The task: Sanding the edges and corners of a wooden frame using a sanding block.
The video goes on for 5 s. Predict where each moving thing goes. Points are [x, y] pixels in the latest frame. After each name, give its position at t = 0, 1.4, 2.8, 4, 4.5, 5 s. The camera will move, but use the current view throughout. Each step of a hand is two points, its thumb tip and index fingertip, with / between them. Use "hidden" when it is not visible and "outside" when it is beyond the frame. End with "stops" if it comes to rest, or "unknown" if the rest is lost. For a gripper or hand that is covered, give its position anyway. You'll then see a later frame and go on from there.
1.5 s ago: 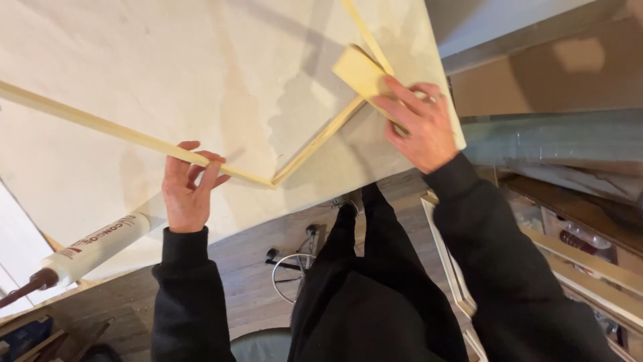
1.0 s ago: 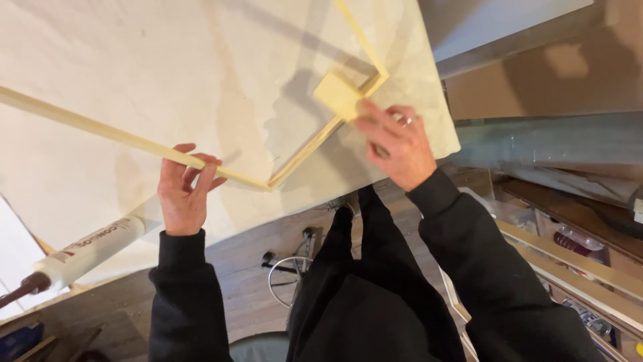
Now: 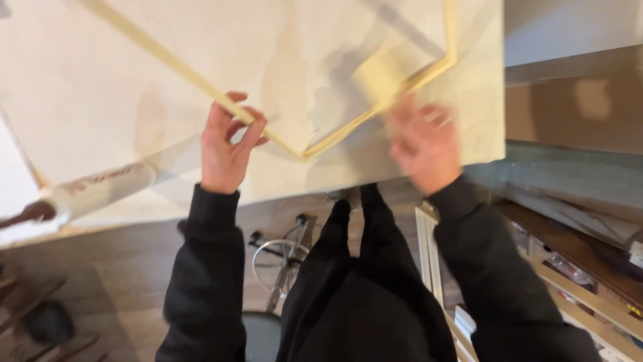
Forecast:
light wooden frame: [352, 126] [361, 111] [350, 113] [340, 125] [346, 122] [355, 112]
yellow sanding block: [385, 82] [409, 72] [351, 114] [323, 150] [350, 123] [328, 146]
left hand: [263, 123]/[245, 98] [266, 131]/[250, 102] [275, 124]/[257, 95] [282, 126]/[260, 95] [284, 129]/[262, 102] [278, 136]/[259, 110]
right hand: [401, 147]/[391, 114] [421, 123]/[414, 98] [363, 159]/[354, 140] [330, 185]/[322, 167] [358, 166]/[351, 149] [347, 186]/[336, 170]

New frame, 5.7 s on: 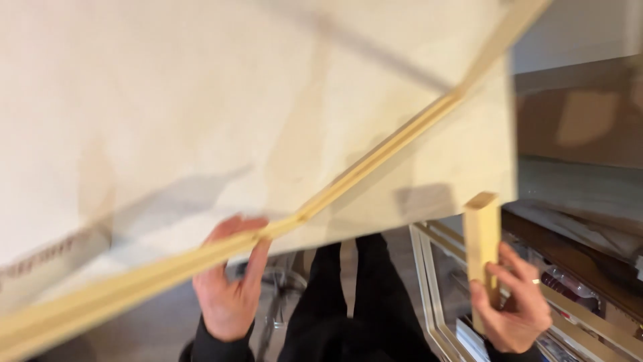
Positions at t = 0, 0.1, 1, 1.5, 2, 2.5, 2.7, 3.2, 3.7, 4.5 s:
light wooden frame: [377, 158] [377, 154] [426, 294] [318, 325] [367, 210] [370, 216] [377, 213] [368, 215] [375, 215] [374, 212]
yellow sanding block: [483, 251] [486, 239] [357, 223] [297, 177] [285, 186] [318, 178] [289, 202] [292, 179] [305, 188] [283, 184]
left hand: [264, 237]/[245, 221] [279, 235]/[254, 211] [267, 358]/[256, 316] [249, 356]/[126, 294] [262, 246]/[251, 233] stops
right hand: [480, 279]/[494, 263] [479, 280]/[499, 259] [368, 272]/[357, 249] [319, 233]/[307, 208] [317, 241]/[301, 214] [330, 230]/[312, 216] [322, 253]/[304, 236] [315, 237]/[303, 210] [335, 243]/[310, 227] [316, 234]/[299, 210]

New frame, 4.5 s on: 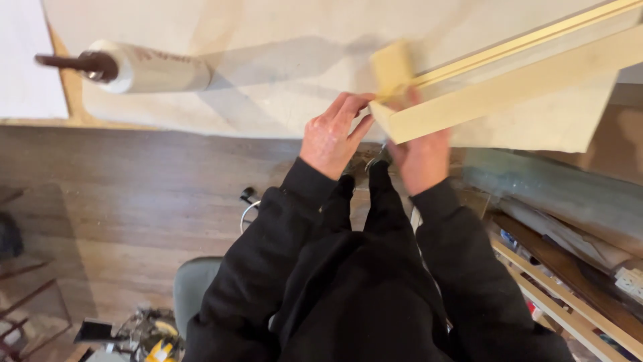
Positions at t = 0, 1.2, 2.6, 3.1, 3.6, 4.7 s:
light wooden frame: [507, 90] [502, 93] [516, 94] [493, 140] [488, 132] [503, 123]
yellow sanding block: [394, 72] [427, 64] [441, 59] [433, 94] [500, 64] [470, 57]
left hand: [371, 117]/[371, 97] [369, 117]/[369, 97] [382, 107]/[376, 86] [366, 122]/[369, 108] stops
right hand: [402, 130]/[402, 100] [418, 123]/[419, 100] [451, 115]/[455, 83] [438, 143]/[436, 116] [478, 113]/[494, 86] [490, 106]/[502, 74]

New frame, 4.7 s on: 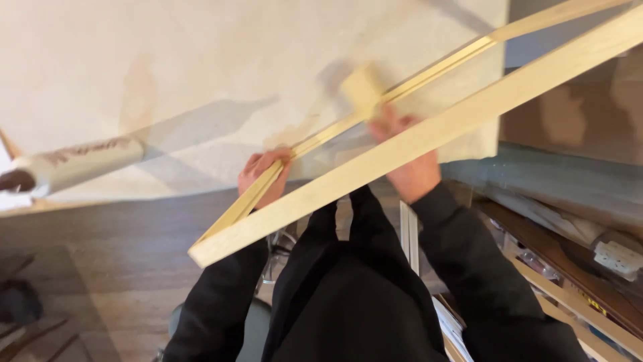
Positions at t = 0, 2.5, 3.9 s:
light wooden frame: [412, 143] [424, 139] [420, 129]
yellow sanding block: [365, 93] [489, 50] [449, 66]
right hand: [393, 131]/[396, 103] [479, 107]/[481, 79] [464, 117]/[464, 81]

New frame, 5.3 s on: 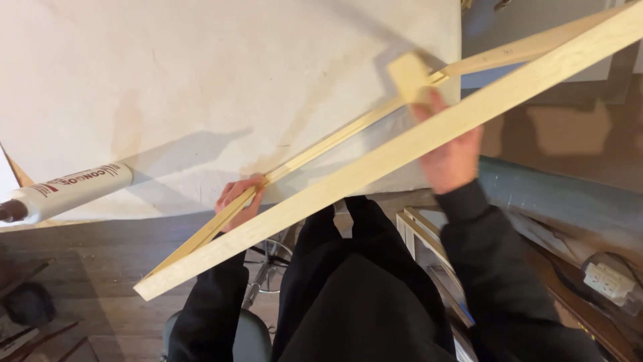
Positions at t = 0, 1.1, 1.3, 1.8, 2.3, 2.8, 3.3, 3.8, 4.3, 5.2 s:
light wooden frame: [387, 158] [356, 126] [359, 124] [353, 131] [342, 137] stops
yellow sanding block: [413, 82] [395, 182] [388, 208] [375, 200] [427, 88] [424, 80] [430, 70] [430, 73] [430, 67] [440, 83]
left hand: [261, 192]/[258, 182] [256, 197]/[254, 178] [253, 195]/[252, 175] [257, 198]/[257, 178] [247, 193]/[241, 182] [246, 190]/[240, 179] [245, 189]/[238, 178] stops
right hand: [406, 137]/[412, 107] [405, 224]/[408, 204] [395, 237]/[395, 223] [390, 237]/[391, 220] [435, 136]/[429, 112] [441, 133]/[434, 106] [439, 127]/[433, 100] [440, 124]/[430, 98] [443, 123]/[436, 98] [450, 130]/[441, 105]

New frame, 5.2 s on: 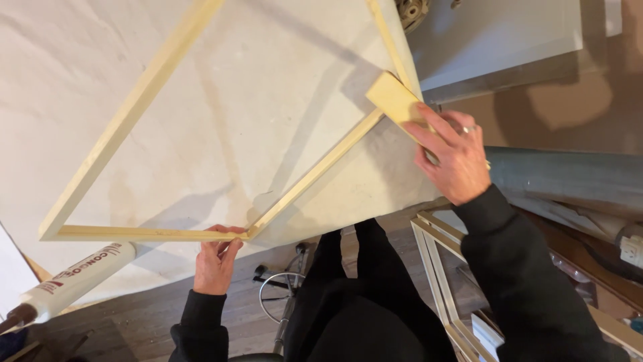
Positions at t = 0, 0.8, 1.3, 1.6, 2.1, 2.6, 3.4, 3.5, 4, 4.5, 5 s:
light wooden frame: [323, 164] [324, 165] [326, 161] [327, 163] [316, 166] [313, 165] [291, 186] [285, 187] [297, 177] [304, 169] [277, 195]
yellow sanding block: [399, 105] [389, 103] [361, 106] [375, 99] [338, 147] [355, 121] [300, 155] [307, 169] [332, 150] [282, 185] [298, 180]
right hand: [421, 147]/[404, 126] [410, 153]/[394, 131] [389, 158]/[374, 135] [391, 159]/[377, 137] [373, 179]/[355, 161] [365, 171]/[352, 153] [335, 194]/[320, 177] [342, 202]/[323, 186] [341, 197]/[327, 179] [314, 215]/[300, 199] [318, 223]/[302, 208]

